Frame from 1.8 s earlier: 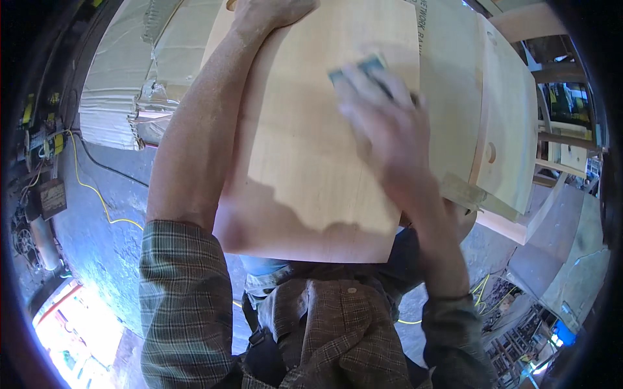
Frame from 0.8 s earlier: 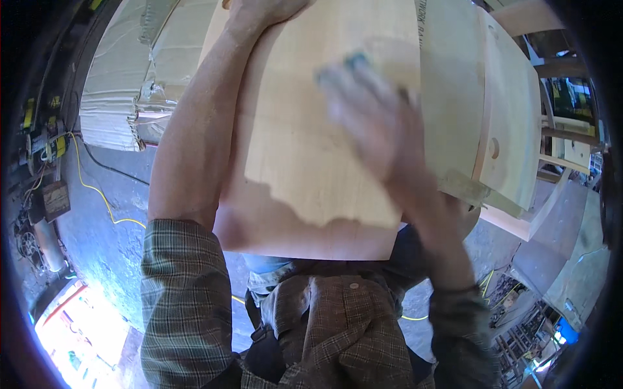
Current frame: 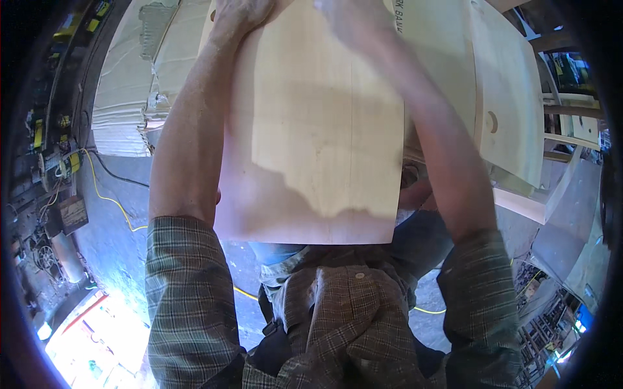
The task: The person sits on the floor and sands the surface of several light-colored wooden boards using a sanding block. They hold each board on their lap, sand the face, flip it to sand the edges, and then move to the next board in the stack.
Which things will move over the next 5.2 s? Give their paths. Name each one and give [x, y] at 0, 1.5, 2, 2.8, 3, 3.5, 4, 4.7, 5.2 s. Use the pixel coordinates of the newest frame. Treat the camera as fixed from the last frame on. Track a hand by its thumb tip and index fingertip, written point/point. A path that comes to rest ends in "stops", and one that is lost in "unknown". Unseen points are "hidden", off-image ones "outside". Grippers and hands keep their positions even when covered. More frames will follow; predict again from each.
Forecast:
light wooden board with two round holes: [307, 97] [306, 93] [302, 101] [307, 99] [311, 100] [306, 99] [315, 94] [322, 106] [334, 113]
blue-green sandpaper pad: hidden [329, 1] [363, 25] [368, 2] [356, 150] [362, 81] [346, 2] [352, 79] hidden
right hand: [319, 16]/[319, 8] [311, 37]/[314, 7] [333, 67]/[350, 19] [321, 25]/outside [327, 182]/[333, 118] [330, 111]/[340, 60] [316, 22]/outside [320, 111]/[332, 55] outside

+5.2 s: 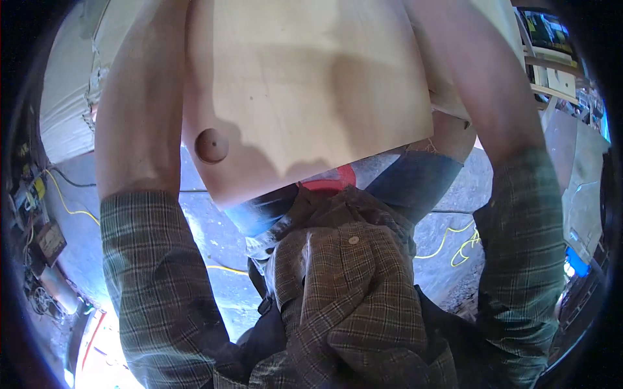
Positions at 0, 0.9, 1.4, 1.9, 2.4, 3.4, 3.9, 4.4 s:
light wooden board with two round holes: [297, 58] [294, 39] [286, 27] [275, 21] [278, 23] [273, 15] [269, 30] [266, 26]
blue-green sandpaper pad: hidden hidden [385, 119] [441, 159] [433, 156] [394, 103] outside [390, 100]
left hand: outside outside outside [284, 4]/outside outside [216, 120]/[213, 99] [250, 154]/[244, 111] [251, 169]/[241, 116]
right hand: outside outside [362, 171]/[360, 119] [450, 191]/[445, 133] [440, 186]/[435, 131] [370, 146]/[381, 95] outside [354, 154]/[372, 82]

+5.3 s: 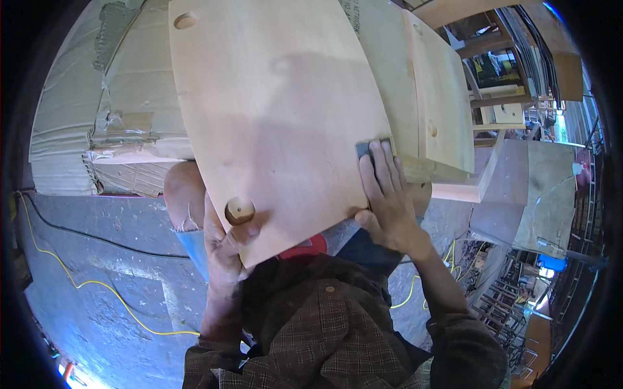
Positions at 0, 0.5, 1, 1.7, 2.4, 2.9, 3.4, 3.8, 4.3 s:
light wooden board with two round holes: [280, 107] [277, 94] [273, 102] [273, 97] [261, 93] [266, 89] [266, 90] [265, 93] [253, 83]
blue-green sandpaper pad: [376, 159] outside [325, 147] [325, 199] [290, 156] outside [333, 161] [286, 141] [222, 119]
left hand: [255, 229]/[232, 177] [257, 219]/[236, 176] [259, 217]/[238, 168] [249, 208]/[225, 159] [241, 204]/[228, 152] [250, 213]/[231, 155] [235, 201]/[229, 157] [236, 201]/[233, 152] [240, 207]/[230, 158]
right hand: [350, 205]/[365, 149] outside [299, 205]/[307, 133] [296, 266]/[306, 193] [274, 218]/[275, 147] outside [312, 212]/[314, 150] [193, 7]/outside [215, 186]/[213, 111]

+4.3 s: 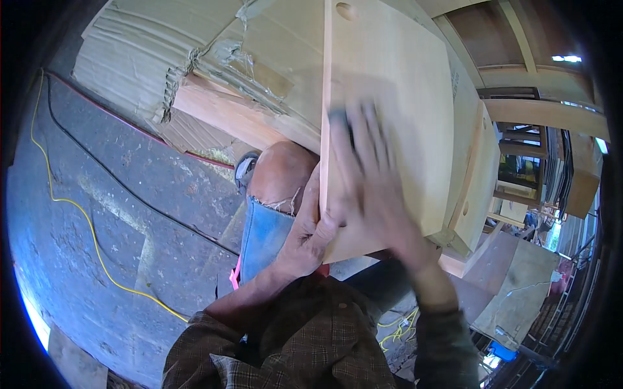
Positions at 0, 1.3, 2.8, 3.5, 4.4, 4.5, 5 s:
light wooden board with two round holes: [391, 117] [396, 107] [396, 106] [429, 149] [434, 144] [433, 146] [441, 135]
blue-green sandpaper pad: [350, 128] [327, 153] [380, 183] [418, 127] [408, 168] [406, 151] [395, 133]
left hand: [338, 216]/[323, 162] [344, 250]/[324, 171] [345, 251]/[332, 179] [383, 219]/[359, 158] [362, 34]/[345, 29] [354, 21]/[340, 29] [364, 17]/[352, 20]
right hand: [315, 185]/[338, 114] [304, 236]/[309, 154] [342, 238]/[367, 173] [392, 147]/[404, 109] [376, 198]/[400, 148] [366, 182]/[394, 128] [356, 176]/[383, 115]

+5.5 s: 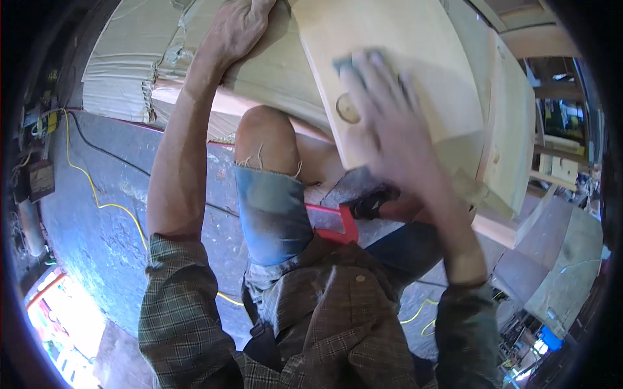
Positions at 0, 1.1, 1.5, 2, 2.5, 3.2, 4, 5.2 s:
light wooden board with two round holes: [385, 53] [391, 47] [391, 47] [391, 47] [391, 47] [395, 62] [395, 72] [410, 44]
blue-green sandpaper pad: [362, 73] [381, 209] [368, 198] [366, 197] [455, 168] [374, 132] [383, 141] [379, 194]
left hand: outside [297, 30]/[300, 4] [396, 212]/[396, 172] [370, 142]/[373, 102] [304, 107]/[311, 73] [342, 16]/outside [324, 15]/outside [349, 186]/[345, 164]
right hand: [335, 120]/[346, 58] [375, 224]/[374, 200] [368, 213]/[362, 189] [368, 207]/[365, 191] [428, 196]/[441, 166] [373, 169]/[355, 130] [347, 174]/[341, 140] [399, 212]/[399, 195]

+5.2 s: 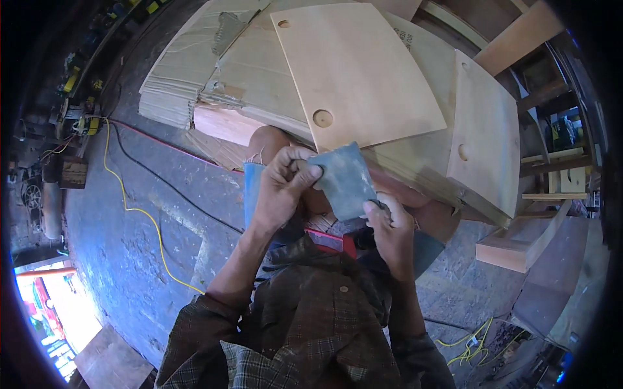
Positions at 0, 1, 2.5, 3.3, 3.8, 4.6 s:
light wooden board with two round holes: [352, 70] [331, 76] [306, 120] [298, 119] [303, 122] [407, 40]
blue-green sandpaper pad: [345, 181] [416, 18] [511, 37] [402, 59] [402, 59] hidden
left hand: [319, 171]/[318, 158] [303, 153]/[314, 164] [240, 179]/[255, 168] [243, 176]/[253, 167] [242, 174]/[253, 165] [417, 144]/[414, 110]
right hand: [371, 205]/[372, 193] [421, 43]/[420, 47] [409, 51]/[408, 53] [298, 93]/[302, 63] [344, 178]/[352, 139] [348, 197]/[371, 169]

